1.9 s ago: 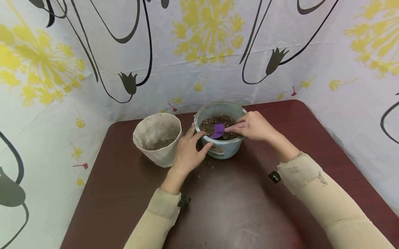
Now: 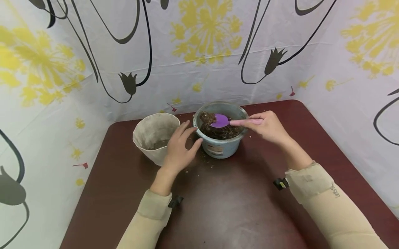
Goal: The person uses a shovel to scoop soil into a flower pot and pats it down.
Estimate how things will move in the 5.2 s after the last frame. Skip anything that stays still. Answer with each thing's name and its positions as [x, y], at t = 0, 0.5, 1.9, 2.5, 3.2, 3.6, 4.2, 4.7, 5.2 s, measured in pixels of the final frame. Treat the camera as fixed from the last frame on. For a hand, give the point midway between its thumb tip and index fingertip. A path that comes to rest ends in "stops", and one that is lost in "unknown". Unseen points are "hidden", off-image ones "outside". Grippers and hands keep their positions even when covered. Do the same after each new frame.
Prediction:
purple garden shovel with pink handle: [230, 122] [204, 118] [183, 122] [216, 117] [244, 121] [240, 120] [232, 126] [227, 126] [225, 127]
left hand: [202, 134] [169, 136] [163, 142] [193, 137] [215, 140] stops
right hand: [242, 122] [216, 117] [196, 125] [230, 116] [253, 119] [247, 120] [238, 126] [234, 125] [233, 125]

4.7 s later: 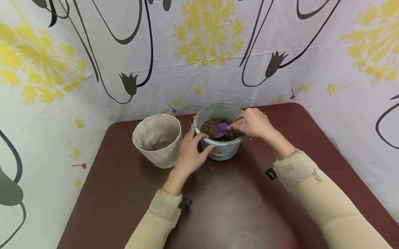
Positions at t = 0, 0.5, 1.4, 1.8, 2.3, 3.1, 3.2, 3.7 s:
purple garden shovel with pink handle: [228, 128] [226, 129] [231, 128] [236, 128] [239, 128] [238, 129] [238, 128] [236, 122]
left hand: [215, 142] [214, 142] [215, 142] [215, 142] [215, 142] [213, 141] [210, 140] [178, 143]
right hand: [234, 127] [234, 127] [245, 126] [251, 127] [255, 129] [254, 133] [254, 133] [252, 125]

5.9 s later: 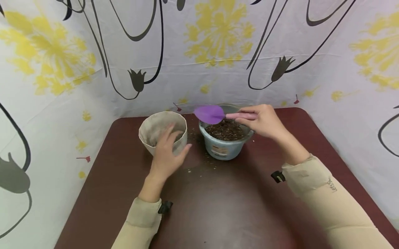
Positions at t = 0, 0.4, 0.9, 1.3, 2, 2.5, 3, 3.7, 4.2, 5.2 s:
purple garden shovel with pink handle: [226, 116] [249, 114] [242, 118] [242, 125] [241, 129] [238, 129] [235, 130] [230, 132] [233, 129] [242, 127]
left hand: [190, 139] [217, 141] [219, 141] stops
right hand: [241, 115] [255, 114] [248, 119] [251, 125] [249, 128] [244, 128] [241, 129] [236, 131] [241, 128] [253, 127]

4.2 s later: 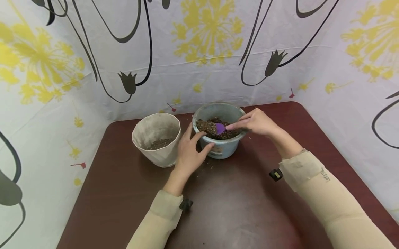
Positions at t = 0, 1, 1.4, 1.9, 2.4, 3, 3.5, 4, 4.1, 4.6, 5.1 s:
purple garden shovel with pink handle: [226, 128] [235, 125] [232, 119] [204, 114] [183, 123] [178, 124] [210, 112] [238, 114] [239, 113] [238, 125] [231, 127]
left hand: [213, 139] [213, 139] [200, 134] [169, 138] [154, 147] [154, 147] [168, 138] [203, 139] [209, 140] stops
right hand: [234, 127] [246, 125] [242, 118] [214, 114] [192, 122] [192, 127] [221, 113] [244, 113] [245, 114] [243, 120] [239, 123]

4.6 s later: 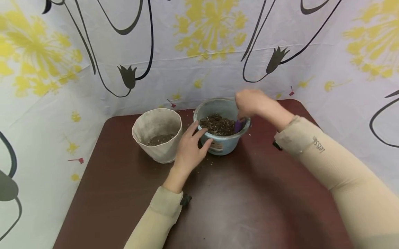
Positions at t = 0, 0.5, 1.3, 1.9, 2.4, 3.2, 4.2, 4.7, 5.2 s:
purple garden shovel with pink handle: [240, 122] [233, 124] [225, 126] [230, 125] [240, 123] [247, 124] [221, 114] [189, 115] [178, 118]
left hand: [213, 135] [212, 134] [213, 134] [213, 134] [213, 134] [214, 134] [167, 135] [156, 144] [155, 145]
right hand: [246, 116] [242, 120] [235, 122] [240, 122] [253, 122] [261, 125] [231, 113] [198, 115] [192, 122]

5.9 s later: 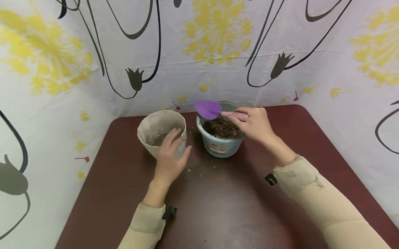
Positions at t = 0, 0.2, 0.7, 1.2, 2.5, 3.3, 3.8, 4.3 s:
purple garden shovel with pink handle: [221, 113] [232, 116] [243, 114] [240, 118] [231, 129] [234, 127] [245, 127] [250, 127]
left hand: [192, 142] [210, 144] [219, 139] stops
right hand: [232, 114] [244, 116] [254, 117] [252, 116] [238, 128] [244, 125] [255, 125] [264, 127]

